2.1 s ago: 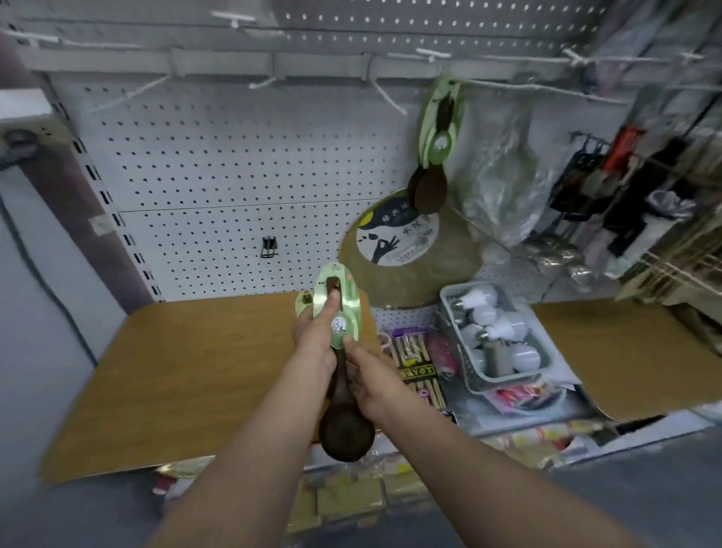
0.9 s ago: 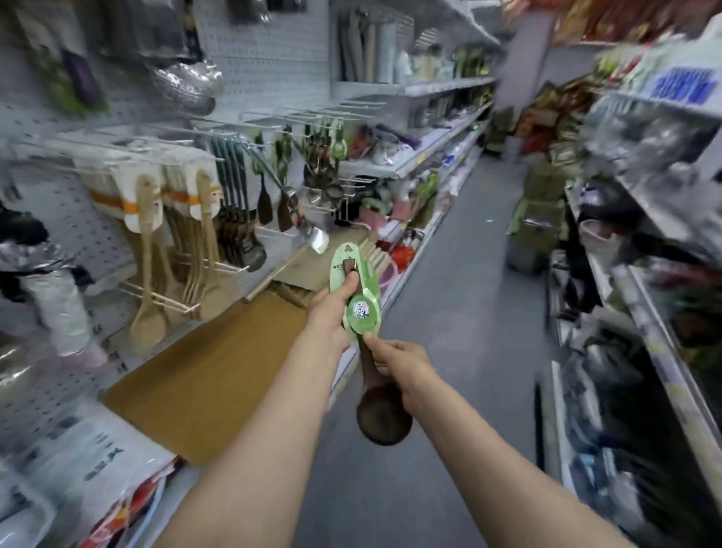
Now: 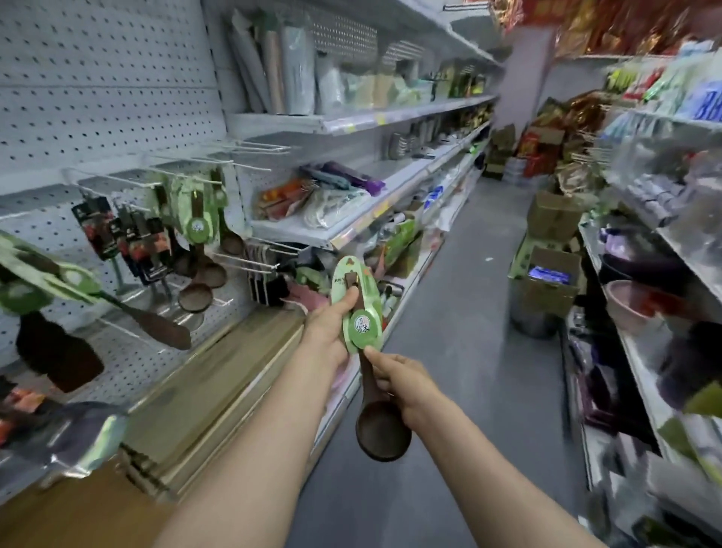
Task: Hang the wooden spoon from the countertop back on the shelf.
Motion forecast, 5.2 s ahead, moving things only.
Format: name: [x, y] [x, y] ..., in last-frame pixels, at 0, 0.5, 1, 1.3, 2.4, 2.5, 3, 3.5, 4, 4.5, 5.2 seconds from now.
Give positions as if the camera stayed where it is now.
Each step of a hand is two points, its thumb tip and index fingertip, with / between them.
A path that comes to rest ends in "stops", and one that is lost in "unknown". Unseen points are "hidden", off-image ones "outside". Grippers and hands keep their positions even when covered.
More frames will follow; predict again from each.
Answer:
dark wooden spoon with green card: [367, 359] [340, 266] [309, 222] [307, 221] [291, 214] [286, 213] [269, 207] [256, 204] [260, 200] [260, 200] hidden
left hand: [361, 294]/[363, 295] [326, 226]/[324, 229] [290, 187]/[286, 191] [285, 188]/[282, 192] [267, 185]/[262, 186] [262, 184]/[258, 185] [244, 184]/[239, 180] [237, 180]/[233, 178] [255, 198]/[255, 206] [274, 238]/[265, 256] outside
right hand: [361, 350]/[366, 362] [336, 259]/[335, 269] [305, 218]/[306, 227] [303, 216]/[301, 228] [286, 213]/[289, 221] [281, 212]/[283, 221] [264, 207]/[267, 213] [254, 209]/[257, 217] [275, 209]/[276, 215] [281, 242]/[280, 248] outside

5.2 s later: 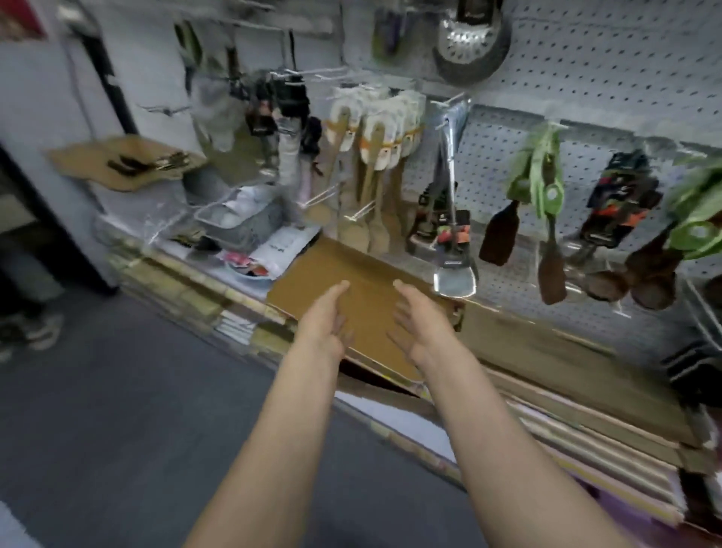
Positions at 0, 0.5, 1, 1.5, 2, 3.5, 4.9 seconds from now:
dark wooden spoon with green card: [149, 163] [149, 163] [149, 163] [149, 163] [149, 163] [162, 169] [136, 152]
left hand: [353, 281]/[343, 292] [131, 244]/[140, 252] [54, 158]/[63, 175] [54, 136]/[63, 151] [83, 125]/[87, 134] [165, 145]/[164, 149] [139, 124]/[143, 130]
right hand: [389, 284]/[394, 292] [174, 239]/[189, 247] [99, 153]/[106, 158] [86, 138]/[96, 147] [114, 135]/[128, 147] [157, 147]/[158, 155] [122, 135]/[126, 142]

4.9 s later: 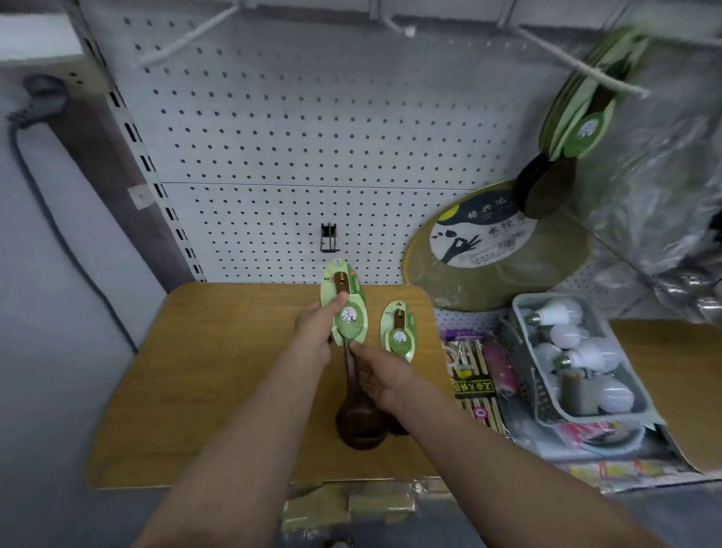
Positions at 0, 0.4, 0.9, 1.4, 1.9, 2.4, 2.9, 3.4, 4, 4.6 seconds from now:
dark wooden spoon with green card: [351, 355] [510, 406] outside outside outside outside outside outside outside outside
left hand: [349, 297]/[346, 302] [527, 334]/[511, 335] outside outside outside outside outside outside outside outside
right hand: [346, 343]/[343, 351] [522, 408]/[526, 415] outside outside outside outside outside outside outside outside

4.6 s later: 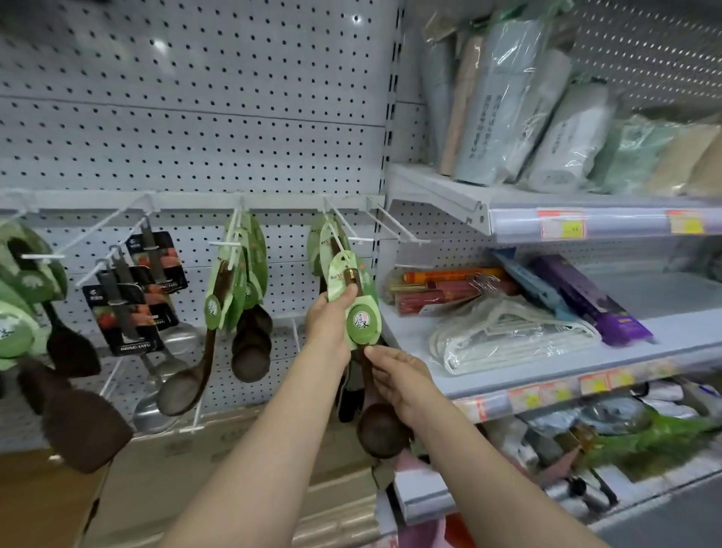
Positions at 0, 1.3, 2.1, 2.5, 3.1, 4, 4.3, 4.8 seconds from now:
dark wooden spoon with green card: [364, 354] [336, 300] [326, 291] stops
left hand: [359, 292]/[354, 291] [341, 262]/[334, 270] [218, 455]/[213, 465] outside unknown
right hand: [362, 351]/[365, 350] [352, 305]/[356, 306] [238, 458]/[246, 456] outside unknown

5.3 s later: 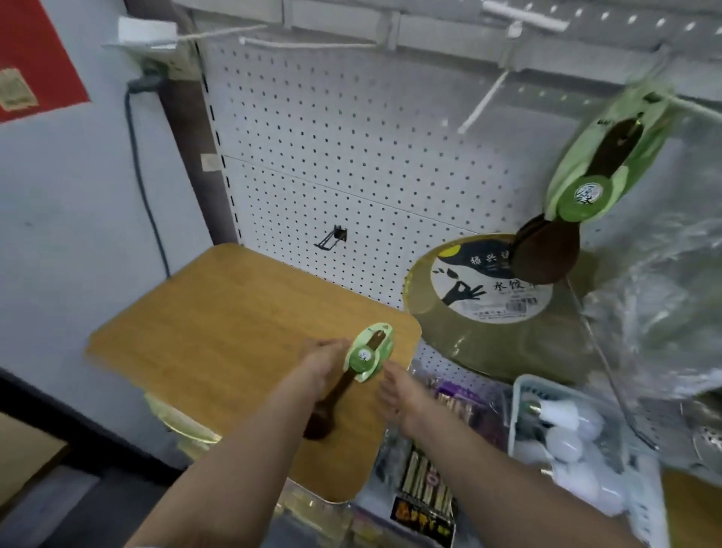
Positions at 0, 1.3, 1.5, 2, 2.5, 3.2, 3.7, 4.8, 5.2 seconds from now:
dark wooden spoon with green card: [347, 379] [487, 517] outside outside hidden hidden hidden hidden hidden
left hand: [352, 339]/[342, 349] [493, 452]/[482, 446] outside outside unknown
right hand: [377, 362]/[377, 372] [483, 524]/[487, 532] outside outside unknown

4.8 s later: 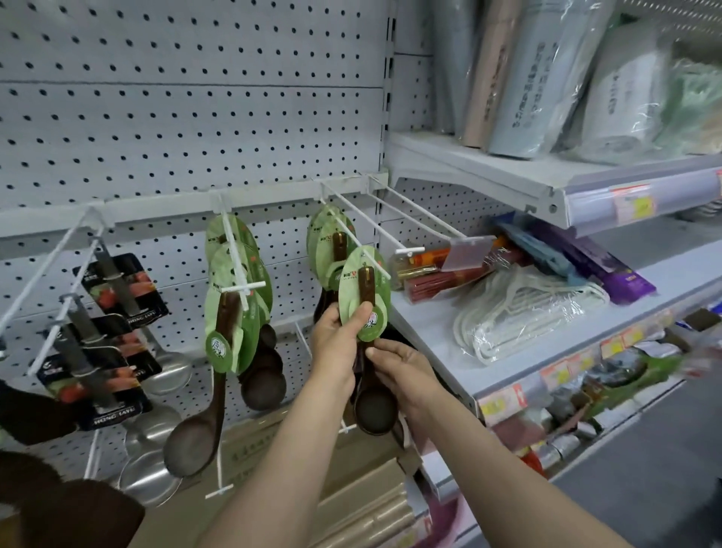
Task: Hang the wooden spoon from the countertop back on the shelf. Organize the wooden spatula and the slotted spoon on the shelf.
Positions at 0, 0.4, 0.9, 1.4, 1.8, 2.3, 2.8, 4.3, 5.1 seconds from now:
dark wooden spoon with green card: [365, 342] [356, 323] [356, 309] [348, 299] [344, 293] stops
left hand: [371, 308]/[366, 303] [347, 292]/[332, 289] [342, 256]/[321, 242] [330, 248]/[316, 243] [324, 226]/[309, 223] [322, 225]/[322, 221] [322, 226]/[318, 220] [185, 358]/[216, 351] [223, 293]/[211, 290]
right hand: [364, 355]/[366, 347] [368, 330]/[367, 328] [381, 263]/[361, 254] [361, 245]/[336, 256] [366, 237]/[337, 239] [364, 237]/[333, 242] [366, 243]/[343, 242] [300, 320]/[271, 310] [204, 367]/[206, 363]

